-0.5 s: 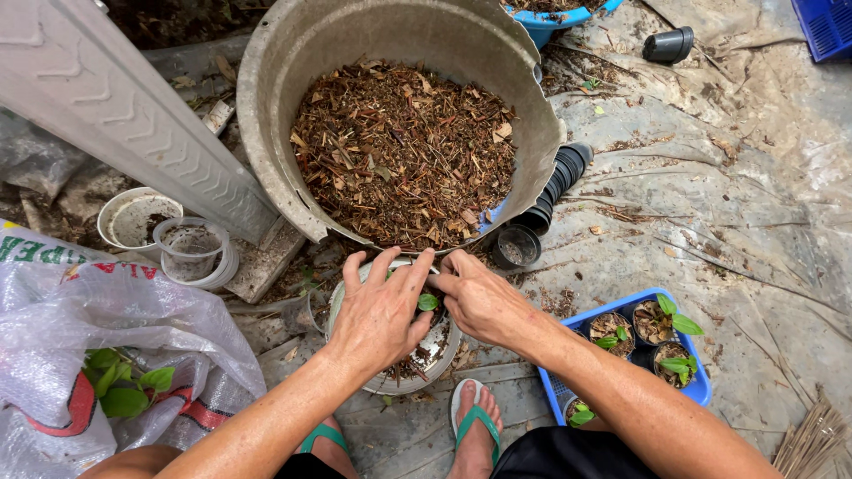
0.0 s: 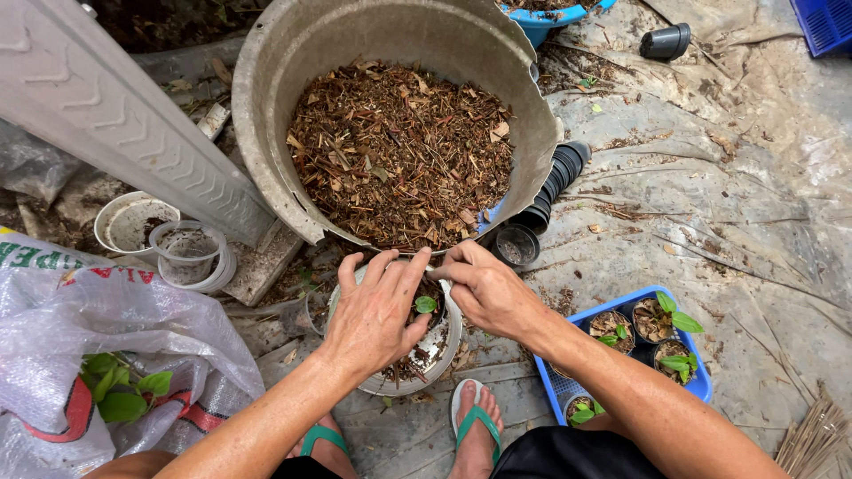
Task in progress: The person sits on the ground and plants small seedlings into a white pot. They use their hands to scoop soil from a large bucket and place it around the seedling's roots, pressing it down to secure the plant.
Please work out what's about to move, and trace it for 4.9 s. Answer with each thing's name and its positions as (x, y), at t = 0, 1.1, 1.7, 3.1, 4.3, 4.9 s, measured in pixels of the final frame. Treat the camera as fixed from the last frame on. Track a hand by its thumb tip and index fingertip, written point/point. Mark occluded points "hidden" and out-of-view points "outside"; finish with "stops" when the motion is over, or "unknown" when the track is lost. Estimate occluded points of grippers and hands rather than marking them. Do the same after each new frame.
right hand: (456, 289)/(429, 274) (449, 292)/(420, 275) (440, 283)/(431, 264) (436, 288)/(434, 275) (467, 219)/(465, 212) (449, 212)/(451, 214)

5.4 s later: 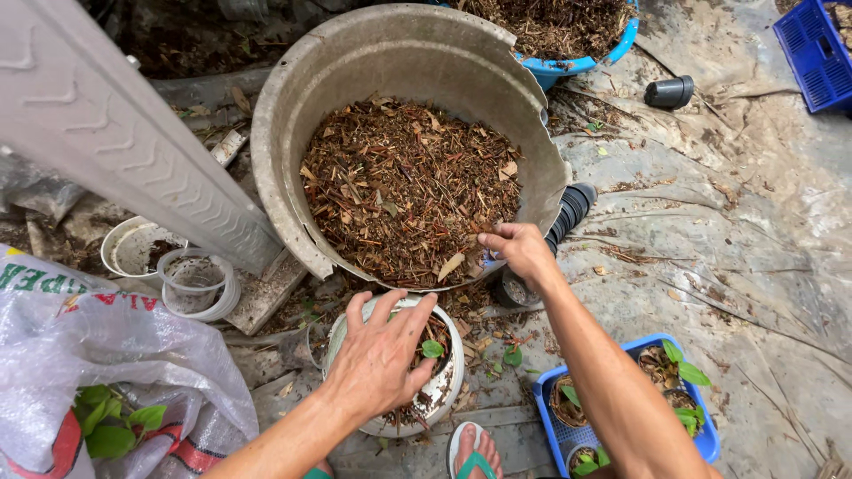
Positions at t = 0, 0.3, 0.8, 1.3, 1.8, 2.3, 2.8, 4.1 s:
pinch of brown bark mulch: (479, 241) (468, 258) (441, 290) (422, 306) (464, 324) (432, 368) hidden hidden
left hand: (431, 364)/(428, 293) (430, 365)/(423, 291) (399, 335)/(365, 272) (396, 330)/(375, 285) (407, 370)/(397, 297) (400, 376)/(411, 292) (394, 382)/(405, 344) (398, 405)/(405, 367)
right hand: (478, 238)/(479, 239) (471, 268)/(473, 263) (444, 302)/(442, 303) (436, 314)/(432, 298) (482, 327)/(472, 320) (446, 374)/(441, 366) (437, 379)/(431, 358) (431, 382)/(419, 360)

